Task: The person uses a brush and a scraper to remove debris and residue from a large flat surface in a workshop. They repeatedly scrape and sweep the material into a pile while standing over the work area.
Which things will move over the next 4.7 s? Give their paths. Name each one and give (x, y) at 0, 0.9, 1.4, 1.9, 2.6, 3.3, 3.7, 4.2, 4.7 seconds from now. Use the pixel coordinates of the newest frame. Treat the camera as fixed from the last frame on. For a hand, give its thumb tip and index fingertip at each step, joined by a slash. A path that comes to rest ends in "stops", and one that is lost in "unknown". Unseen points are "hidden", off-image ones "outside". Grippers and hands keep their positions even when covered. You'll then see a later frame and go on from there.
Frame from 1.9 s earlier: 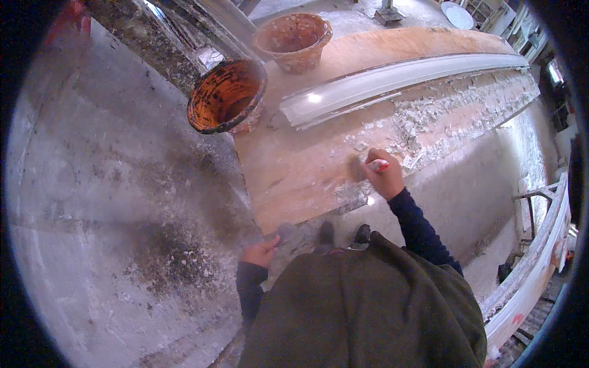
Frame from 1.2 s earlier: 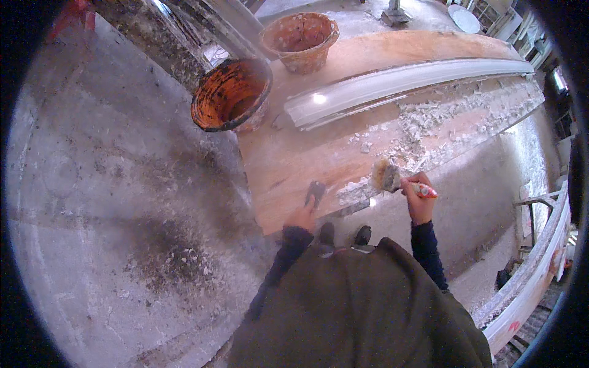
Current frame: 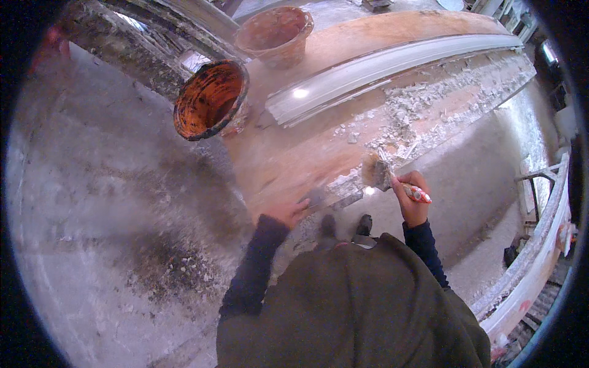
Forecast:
paintbrush with red and white handle: (391, 181) (388, 186) (401, 187) (394, 188) (387, 187) (334, 192) (416, 152) (423, 182) (412, 182)
metal scraper: (313, 200) (328, 202) (319, 207) (325, 200) (307, 185) (310, 218) (345, 194) (337, 192) (330, 198)
left hand: (295, 216)/(305, 202) (309, 217)/(317, 204) (313, 221)/(320, 206) (325, 216)/(326, 200) (308, 207)/(309, 192) (306, 235)/(310, 219) (338, 212)/(343, 196) (324, 211)/(333, 197) (324, 208)/(335, 198)
right hand: (397, 182)/(401, 184) (391, 187)/(396, 187) (405, 188)/(409, 190) (397, 189)/(402, 191) (387, 189)/(392, 189) (339, 187)/(343, 185) (418, 156)/(422, 158) (426, 184)/(430, 187) (417, 185)/(420, 188)

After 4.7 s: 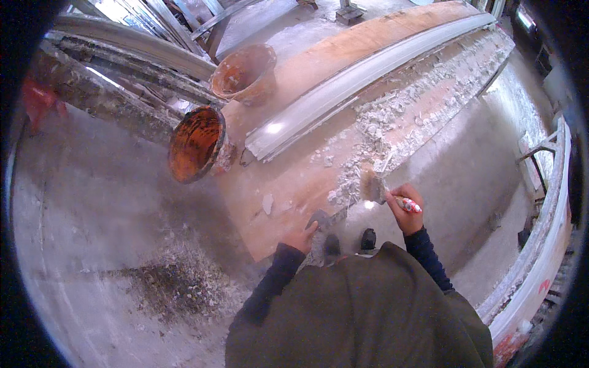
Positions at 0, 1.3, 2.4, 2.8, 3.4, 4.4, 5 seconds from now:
paintbrush with red and white handle: (387, 194) (391, 206) (312, 182) (276, 197) (333, 150) (310, 164) (395, 129)
metal scraper: (318, 220) (314, 215) (252, 227) (260, 236) (254, 247) (268, 226) (307, 182)
left hand: (312, 229)/(321, 219) (312, 230)/(314, 218) (256, 244)/(244, 228) (258, 257)/(249, 246) (254, 262)/(248, 252) (266, 244)/(259, 230) (307, 199)/(304, 187)
right hand: (391, 196)/(396, 198) (393, 208)/(398, 209) (317, 177)/(321, 177) (272, 202)/(277, 199) (328, 149)/(334, 147) (311, 158)/(316, 158) (399, 128)/(405, 131)

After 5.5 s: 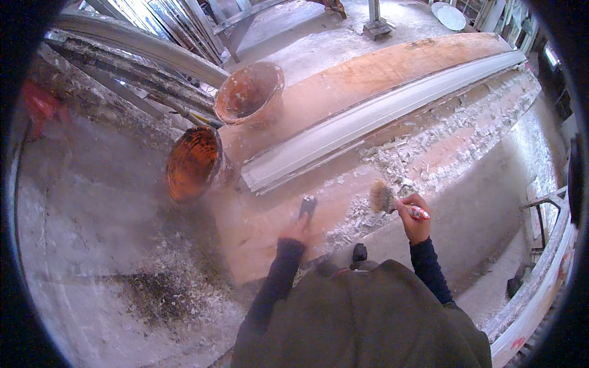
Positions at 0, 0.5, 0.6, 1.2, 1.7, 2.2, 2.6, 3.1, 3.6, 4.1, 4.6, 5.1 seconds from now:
paintbrush with red and white handle: (395, 203) (380, 203) (379, 203) (384, 216) (384, 218) (378, 224) (384, 225) (402, 234) (398, 225) (295, 201) (408, 157) (375, 194)
metal scraper: (307, 208) (315, 211) (322, 197) (322, 197) (331, 193) (341, 183) (341, 187) (357, 180) (375, 174) (280, 239) (282, 244) (314, 252)
left hand: (303, 229)/(303, 221) (308, 224)/(311, 214) (314, 211)/(317, 200) (317, 204)/(324, 192) (315, 208)/(324, 200) (332, 196)/(336, 188) (337, 196)/(340, 189) (349, 191)/(353, 184) (371, 187)/(374, 178) (278, 250)/(278, 237) (281, 261)/(280, 248) (307, 266)/(312, 254)
right hand: (400, 204)/(404, 206) (384, 204)/(387, 206) (382, 204)/(386, 206) (388, 218)/(392, 220) (386, 220)/(391, 221) (382, 224)/(387, 227) (386, 228)/(391, 228) (402, 237)/(406, 238) (402, 227)/(405, 228) (305, 196)/(304, 194) (410, 158)/(411, 161) (379, 192)/(382, 192)

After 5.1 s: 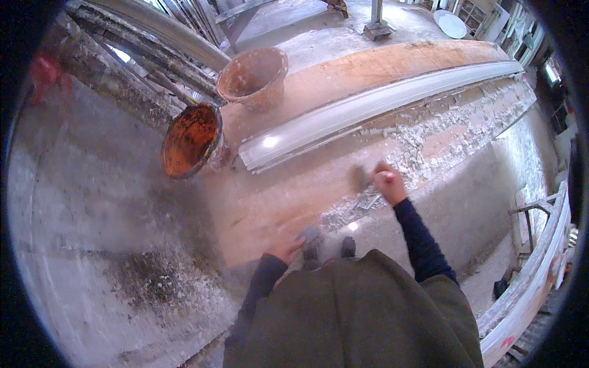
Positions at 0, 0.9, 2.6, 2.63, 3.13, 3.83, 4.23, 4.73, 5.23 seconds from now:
paintbrush with red and white handle: (370, 178) (403, 219) (388, 247) (387, 248) (385, 249) (384, 250) (379, 261) (327, 268) (342, 267)
metal scraper: (306, 236) (283, 239) (316, 234) (317, 230) (320, 223) (318, 222) (320, 223) (322, 230) (334, 237)
left hand: (299, 249)/(304, 238) (282, 243)/(290, 233) (322, 247)/(323, 232) (321, 247)/(323, 233) (320, 239)/(323, 225) (319, 237)/(321, 225) (323, 240)/(323, 228) (323, 243)/(332, 242) (336, 243)/(344, 248)
right hand: (374, 175)/(377, 176) (413, 227)/(411, 226) (396, 253)/(396, 251) (395, 254)/(394, 252) (393, 255)/(392, 253) (392, 256)/(392, 255) (387, 261)/(387, 259) (320, 261)/(323, 253) (332, 256)/(336, 253)

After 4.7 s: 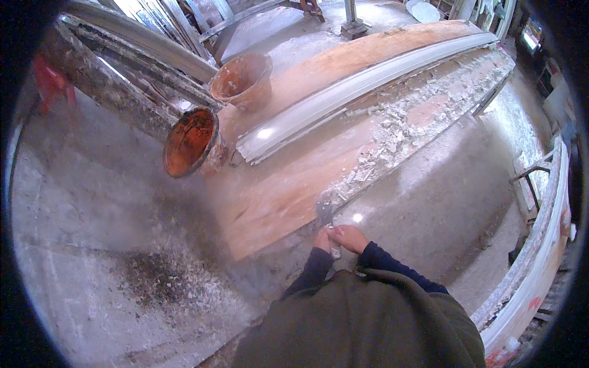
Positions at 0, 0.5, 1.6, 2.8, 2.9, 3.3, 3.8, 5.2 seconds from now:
paintbrush with red and white handle: (335, 247) (350, 244) (340, 207) (342, 223) (340, 226) (344, 220) (349, 220) (382, 189)
metal scraper: (325, 215) (338, 223) (296, 219) (329, 215) (334, 217) (333, 210) (330, 213) (319, 214)
left hand: (328, 227)/(336, 226) (341, 227)/(350, 231) (291, 230)/(295, 229) (339, 239)/(334, 224) (342, 242)/(338, 229) (338, 239)/(336, 226) (332, 242)/(329, 228) (314, 238)/(313, 222)
right hand: (326, 239)/(329, 233) (338, 234)/(341, 232) (335, 186)/(335, 189) (329, 222)/(333, 231) (329, 222)/(336, 230) (334, 221)/(333, 227) (345, 209)/(348, 218) (392, 175)/(391, 183)

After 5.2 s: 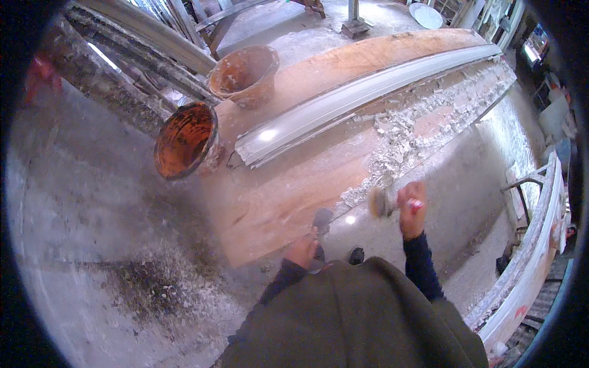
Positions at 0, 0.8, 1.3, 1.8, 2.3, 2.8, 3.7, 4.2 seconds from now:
paintbrush with red and white handle: (392, 203) (354, 235) (353, 224) (353, 214) (346, 224) (345, 231) (355, 213) (358, 224)
metal scraper: (321, 221) (345, 221) (344, 212) (344, 204) (336, 212) (338, 214) (351, 201) (353, 209)
left hand: (315, 246)/(314, 229) (344, 240)/(338, 225) (345, 234)/(339, 220) (346, 224)/(336, 210) (337, 235)/(330, 223) (336, 240)/(332, 224) (343, 214)/(343, 207) (350, 215)/(349, 202)
right hand: (404, 190)/(402, 198) (342, 229)/(343, 235) (342, 224)/(341, 227) (345, 213)/(341, 212) (335, 218)/(333, 228) (335, 226)/(336, 233) (349, 205)/(340, 210) (348, 214)/(346, 216)

